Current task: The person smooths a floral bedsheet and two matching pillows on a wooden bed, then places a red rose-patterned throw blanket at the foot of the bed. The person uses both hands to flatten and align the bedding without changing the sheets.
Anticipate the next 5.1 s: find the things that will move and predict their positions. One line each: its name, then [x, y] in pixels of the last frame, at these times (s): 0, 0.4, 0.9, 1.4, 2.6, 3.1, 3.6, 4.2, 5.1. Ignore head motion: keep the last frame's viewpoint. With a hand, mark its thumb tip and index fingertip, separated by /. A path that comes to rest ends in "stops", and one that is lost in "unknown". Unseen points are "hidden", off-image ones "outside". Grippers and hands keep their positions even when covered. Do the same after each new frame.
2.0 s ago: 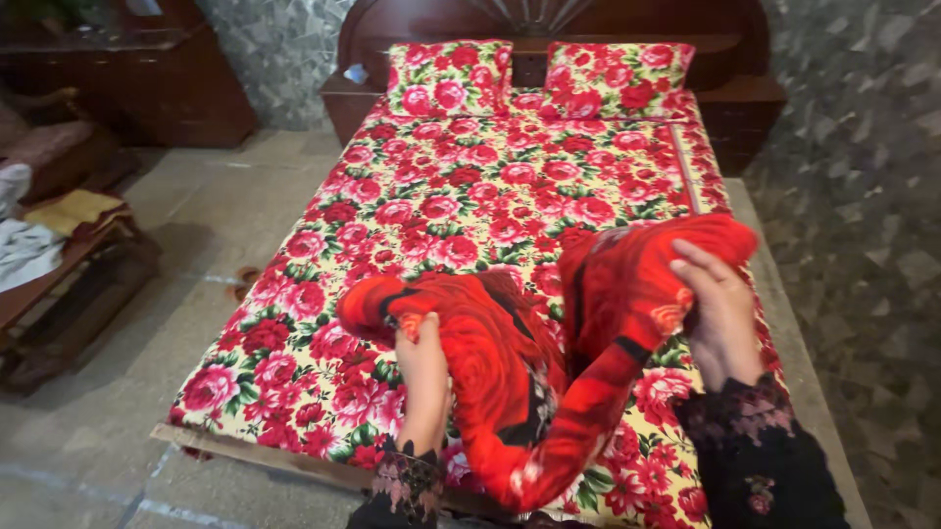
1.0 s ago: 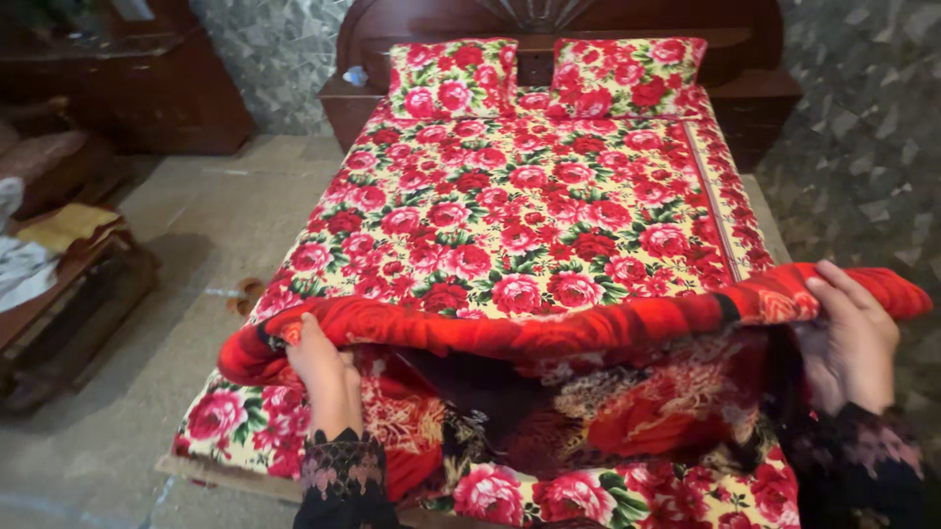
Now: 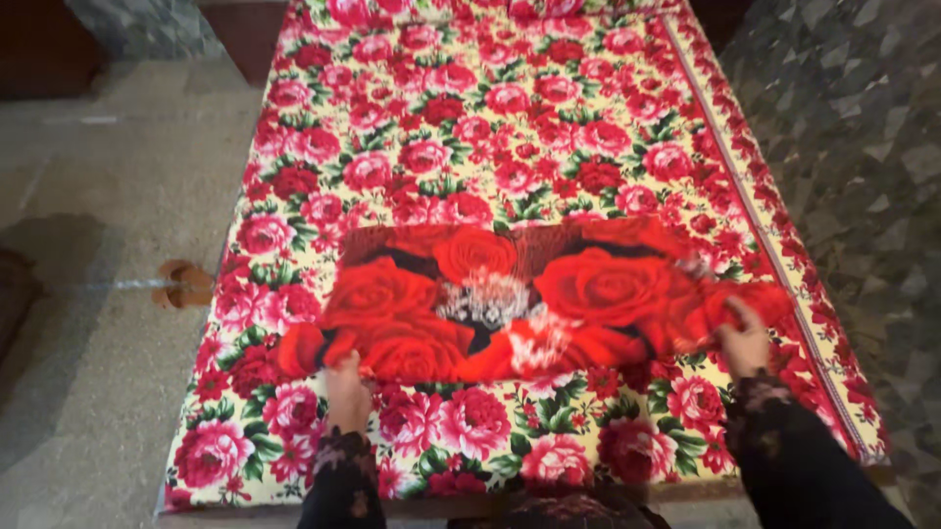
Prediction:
red rose-patterned blanket: [518, 301] [514, 322] [516, 347] [502, 348] [518, 378] [503, 373] [488, 370] [496, 365] [492, 357]
left hand: [353, 350]/[354, 359] [370, 386]/[365, 387] [374, 424]/[374, 431] [319, 445]/[313, 450] [402, 476]/[434, 466] [377, 440]/[388, 441] [315, 416]/[321, 421] [357, 423]/[345, 409] [352, 419]/[336, 397]
right hand: [717, 324]/[726, 292] [699, 362]/[703, 330] [692, 407]/[697, 375] [710, 428]/[720, 390] [650, 449]/[643, 438] [622, 441]/[618, 433] [522, 485]/[521, 478] [524, 465]/[523, 466] [525, 470]/[532, 471]

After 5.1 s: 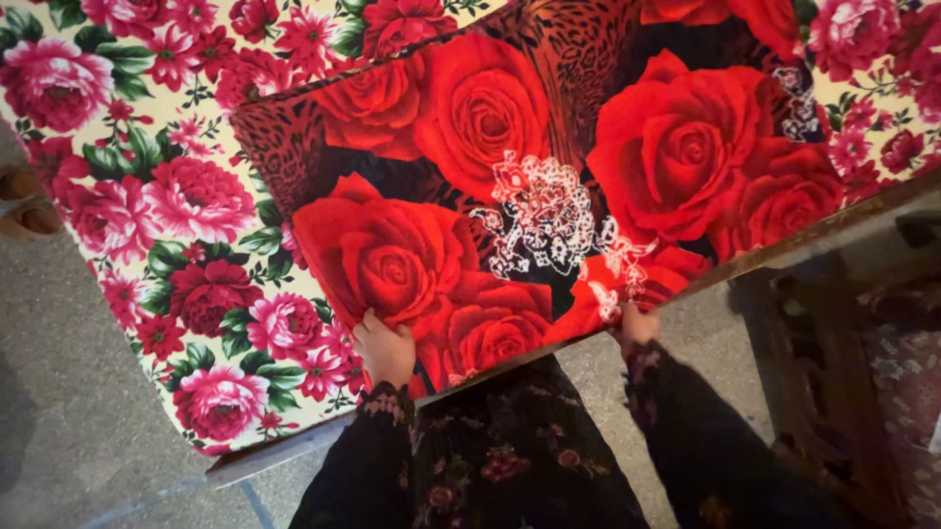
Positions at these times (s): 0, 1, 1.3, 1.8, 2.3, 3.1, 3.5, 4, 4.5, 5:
red rose-patterned blanket: [556, 188] [560, 199] [574, 197] [562, 197] [560, 166] [570, 163] [591, 158] [593, 157] [568, 169] [588, 128]
left hand: [401, 326]/[367, 308] [436, 329]/[411, 290] [444, 321]/[428, 302] [572, 310]/[563, 292] [694, 284]/[672, 245] [699, 247]/[681, 203] [695, 264]/[679, 213] [694, 260]/[683, 210] [699, 259]/[685, 210] [710, 109]/[653, 110]
right hand: [620, 303]/[624, 299] [601, 285]/[618, 258] [635, 305]/[639, 292] [737, 294]/[740, 278] [834, 201]/[860, 189] [811, 189]/[834, 154] [847, 169]/[863, 144] [847, 162]/[867, 112] [817, 74]/[835, 39] [759, 69]/[755, 53]

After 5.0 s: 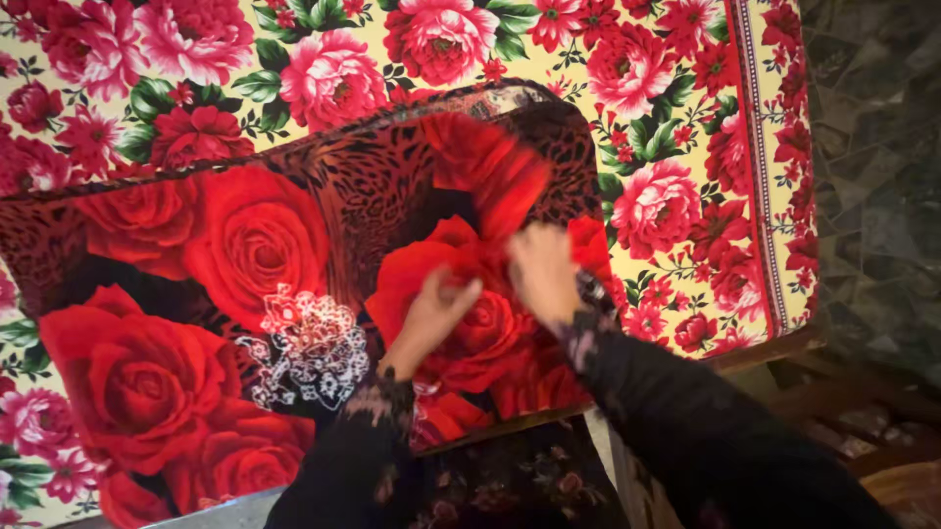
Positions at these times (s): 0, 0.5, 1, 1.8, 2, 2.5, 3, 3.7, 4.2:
left hand: [473, 293]/[444, 272] [478, 217]/[432, 228] [483, 221]/[450, 239] [481, 217]/[436, 245] [481, 215]/[444, 239] [484, 219]/[438, 239] [484, 218]/[448, 235] stops
right hand: [517, 265]/[515, 250] [590, 139]/[584, 131] [571, 90]/[570, 82] [579, 172]/[582, 171] [567, 186]/[581, 167] [588, 106]/[586, 95] [550, 101]/[567, 116] [597, 97]/[598, 85] [581, 147]/[594, 146]

